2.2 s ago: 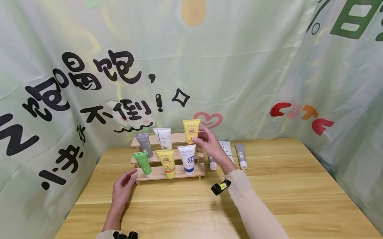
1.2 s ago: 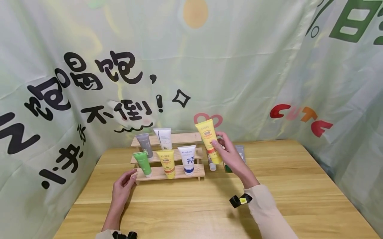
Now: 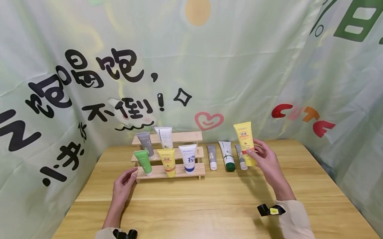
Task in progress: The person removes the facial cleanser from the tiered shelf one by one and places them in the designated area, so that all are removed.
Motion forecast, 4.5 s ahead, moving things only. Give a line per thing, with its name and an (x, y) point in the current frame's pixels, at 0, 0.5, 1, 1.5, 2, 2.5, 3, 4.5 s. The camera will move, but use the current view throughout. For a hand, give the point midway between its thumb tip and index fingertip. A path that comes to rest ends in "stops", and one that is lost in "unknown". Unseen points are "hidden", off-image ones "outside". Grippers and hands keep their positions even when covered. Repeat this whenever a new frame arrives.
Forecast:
yellow cleanser tube: (246, 143) (256, 145) (258, 150) (257, 156) (256, 156) (258, 158) stops
right hand: (253, 144) (264, 146) (266, 151) (263, 156) (264, 156) (266, 158) (269, 153) (214, 142)

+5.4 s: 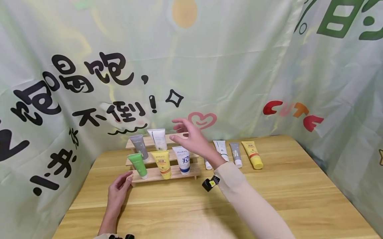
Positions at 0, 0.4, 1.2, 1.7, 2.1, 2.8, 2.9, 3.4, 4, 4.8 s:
white tube with green cap: (159, 139) (159, 139) (158, 140) (161, 136) (163, 133) (177, 123) (180, 122) (196, 123) (206, 136) (227, 151)
right hand: (174, 129) (164, 130) (162, 137) (164, 131) (167, 126) (182, 116) (186, 114) (202, 113) (210, 121) (229, 137)

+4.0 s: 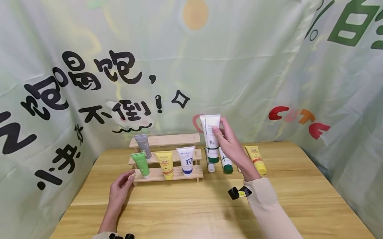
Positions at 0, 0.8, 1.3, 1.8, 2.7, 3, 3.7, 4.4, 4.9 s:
white tube with green cap: (211, 138) (231, 154) (244, 153) (261, 151) (275, 157) (275, 157) (274, 157) (271, 159) (271, 158)
right hand: (216, 124) (234, 141) (248, 147) (268, 146) (282, 154) (282, 155) (283, 155) (281, 157) (284, 155)

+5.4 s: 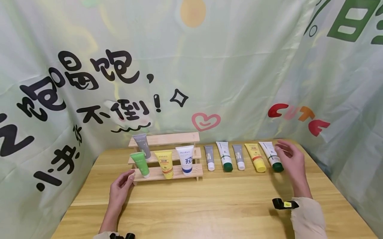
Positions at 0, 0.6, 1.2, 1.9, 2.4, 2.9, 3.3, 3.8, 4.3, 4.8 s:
gray cleanser tube: (142, 145) (142, 145) (142, 145) (142, 145) (142, 145) (142, 145) (142, 145) (142, 145) (146, 135) (155, 115)
right hand: (282, 144) (258, 143) (222, 147) (186, 135) (160, 131) (145, 134) (143, 136) (144, 141) (148, 128) (159, 105)

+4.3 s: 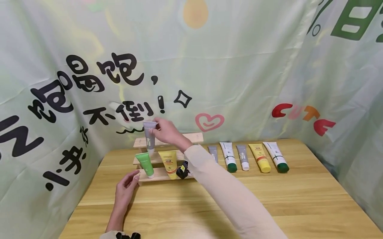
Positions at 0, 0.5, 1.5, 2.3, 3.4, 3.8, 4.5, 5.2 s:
gray cleanser tube: (150, 136) (160, 116) (197, 124) (211, 148) (223, 173) (222, 178) (219, 189) (219, 192)
right hand: (152, 128) (164, 106) (197, 112) (213, 142) (227, 168) (226, 173) (222, 185) (223, 183)

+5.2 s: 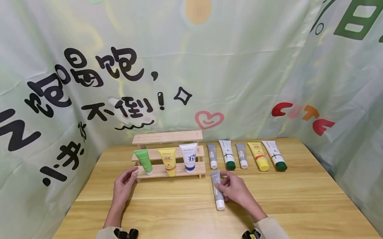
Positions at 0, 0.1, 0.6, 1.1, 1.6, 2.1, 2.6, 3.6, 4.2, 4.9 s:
white and blue cleanser tube: (189, 157) (189, 157) (189, 157) (189, 157) (189, 157) (189, 157) (189, 157) (198, 157) (214, 162) (229, 173)
right hand: (221, 181) (222, 181) (222, 182) (221, 171) (206, 159) (195, 157) (192, 158) (201, 157) (217, 162) (233, 171)

